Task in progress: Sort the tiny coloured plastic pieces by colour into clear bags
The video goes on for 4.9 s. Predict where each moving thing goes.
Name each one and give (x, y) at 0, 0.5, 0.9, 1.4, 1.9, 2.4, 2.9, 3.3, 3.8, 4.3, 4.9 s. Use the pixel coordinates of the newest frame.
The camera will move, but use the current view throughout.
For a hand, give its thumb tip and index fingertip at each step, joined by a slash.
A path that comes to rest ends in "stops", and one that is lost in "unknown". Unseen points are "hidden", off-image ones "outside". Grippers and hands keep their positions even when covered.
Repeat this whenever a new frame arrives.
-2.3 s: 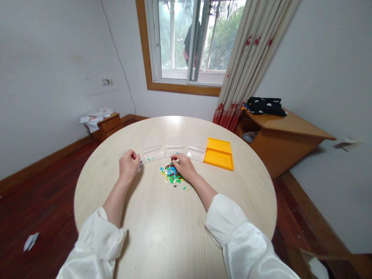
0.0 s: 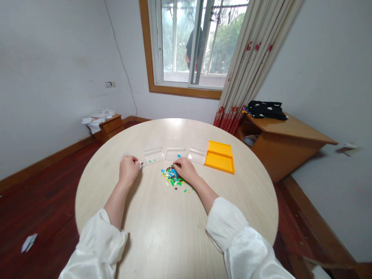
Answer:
tiny brown plastic piece: (173, 166) (174, 165) (173, 159) (165, 163) (160, 162) hidden hidden hidden hidden hidden hidden
tiny brown plastic piece: hidden hidden hidden hidden hidden hidden (169, 169) (170, 168) (170, 166) (166, 165) (150, 161)
left hand: (136, 162)/(138, 162) (137, 161)/(139, 161) (148, 160)/(150, 159) (166, 167)/(166, 167) (158, 163)/(159, 165) (142, 161)/(141, 166) (142, 164)/(141, 167) (141, 164)/(140, 168) (149, 160)/(146, 165) (166, 167)/(164, 168) (148, 159)/(149, 164)
right hand: (175, 165)/(173, 166) (175, 165)/(173, 167) (175, 160)/(172, 161) (167, 164)/(165, 165) (171, 164)/(167, 163) (171, 168)/(169, 169) (170, 169)/(168, 169) (170, 168)/(170, 171) (171, 166)/(171, 168) (167, 165)/(168, 168) (173, 167)/(171, 169)

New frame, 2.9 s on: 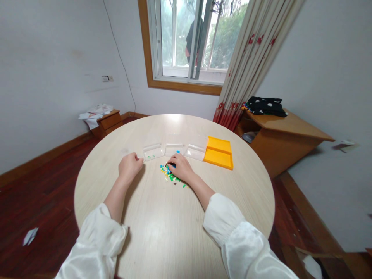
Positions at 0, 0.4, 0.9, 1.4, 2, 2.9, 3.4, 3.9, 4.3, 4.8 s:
tiny brown plastic piece: (167, 164) (168, 164) (169, 161) (164, 160) (148, 157) hidden hidden hidden hidden hidden
tiny brown plastic piece: hidden hidden hidden hidden hidden hidden hidden (168, 157) (164, 159) (158, 158)
left hand: (140, 159)/(139, 162) (140, 160)/(138, 163) (147, 156)/(145, 161) (164, 163)/(163, 163) (146, 155)/(147, 160) (137, 156)/(136, 159) (136, 158)/(136, 157) (156, 156)/(156, 159) (165, 159)/(166, 163) (159, 157)/(158, 159)
right hand: (168, 165)/(167, 165) (168, 164)/(168, 166) (170, 162)/(169, 164) (166, 160)/(166, 163) (171, 163)/(170, 165) (167, 165)/(166, 167) (172, 158)/(170, 163) (169, 157)/(167, 159) (165, 159)/(164, 160) (166, 159)/(164, 160)

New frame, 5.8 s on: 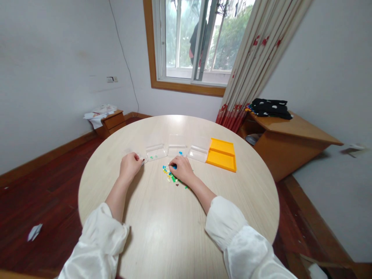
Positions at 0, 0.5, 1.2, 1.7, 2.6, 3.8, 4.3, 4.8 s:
left hand: (140, 160)/(140, 161) (142, 156)/(143, 157) (153, 157)/(155, 158) (154, 157)/(156, 158) (165, 162)/(167, 162) (136, 158)/(138, 158) (138, 157)/(141, 158) (164, 161)/(166, 160)

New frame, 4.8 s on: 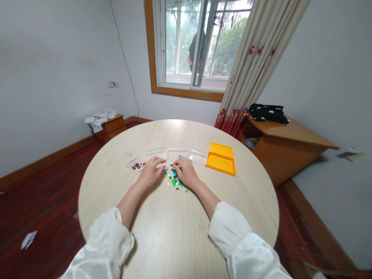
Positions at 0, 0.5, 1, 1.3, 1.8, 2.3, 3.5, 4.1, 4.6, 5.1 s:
tiny brown plastic piece: (172, 165) (170, 165) (170, 165) (154, 158) hidden hidden hidden hidden hidden hidden
tiny brown plastic piece: hidden hidden hidden hidden hidden (176, 167) (173, 164) (169, 164) (145, 163) hidden
left hand: (164, 165)/(166, 164) (168, 168)/(169, 169) (168, 168)/(169, 169) (154, 160)/(154, 164) (140, 161)/(139, 167) (140, 163)/(140, 167) (164, 164)/(163, 164) (166, 166)/(166, 166) (143, 162)/(143, 163) (139, 166)/(141, 167)

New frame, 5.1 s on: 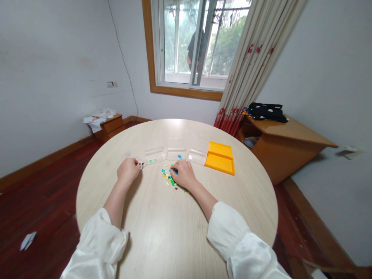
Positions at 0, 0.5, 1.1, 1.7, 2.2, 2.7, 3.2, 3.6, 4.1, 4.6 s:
tiny brown plastic piece: hidden hidden hidden (171, 171) (171, 167) (168, 165) (148, 159) hidden hidden hidden
left hand: (137, 166)/(139, 166) (142, 161)/(144, 160) (150, 162)/(154, 161) (154, 163)/(157, 164) (162, 166)/(164, 167) (167, 167)/(167, 169) (146, 159)/(146, 160) (138, 162)/(136, 165) (138, 162)/(138, 163) (169, 168)/(167, 168)
right hand: (172, 170)/(170, 171) (172, 171)/(170, 171) (173, 171)/(171, 170) (172, 171)/(170, 172) (172, 168)/(170, 169) (169, 166)/(167, 167) (176, 166)/(172, 166) (175, 166)/(174, 169) (177, 161)/(176, 164) (169, 162)/(170, 168)

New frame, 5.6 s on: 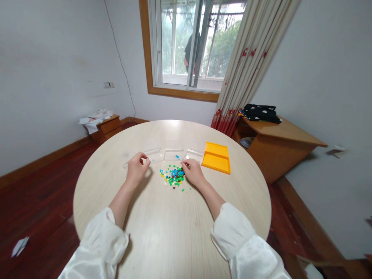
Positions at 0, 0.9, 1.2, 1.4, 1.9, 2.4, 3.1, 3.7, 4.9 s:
tiny brown plastic piece: hidden (181, 170) (181, 170) (182, 169) (182, 167) (175, 169) (143, 160) hidden hidden
left hand: (148, 160)/(147, 160) (134, 166)/(135, 168) (134, 166)/(135, 169) (134, 166)/(135, 168) (147, 161)/(149, 161) (173, 172)/(175, 172) (140, 159)/(140, 162) (136, 162)/(138, 163) (140, 161)/(139, 167)
right hand: (183, 164)/(181, 166) (182, 172)/(180, 171) (182, 171)/(181, 172) (183, 170)/(182, 172) (183, 167)/(182, 170) (176, 170)/(175, 172) (186, 167)/(182, 166) (183, 170)/(180, 170) (184, 166)/(182, 169)

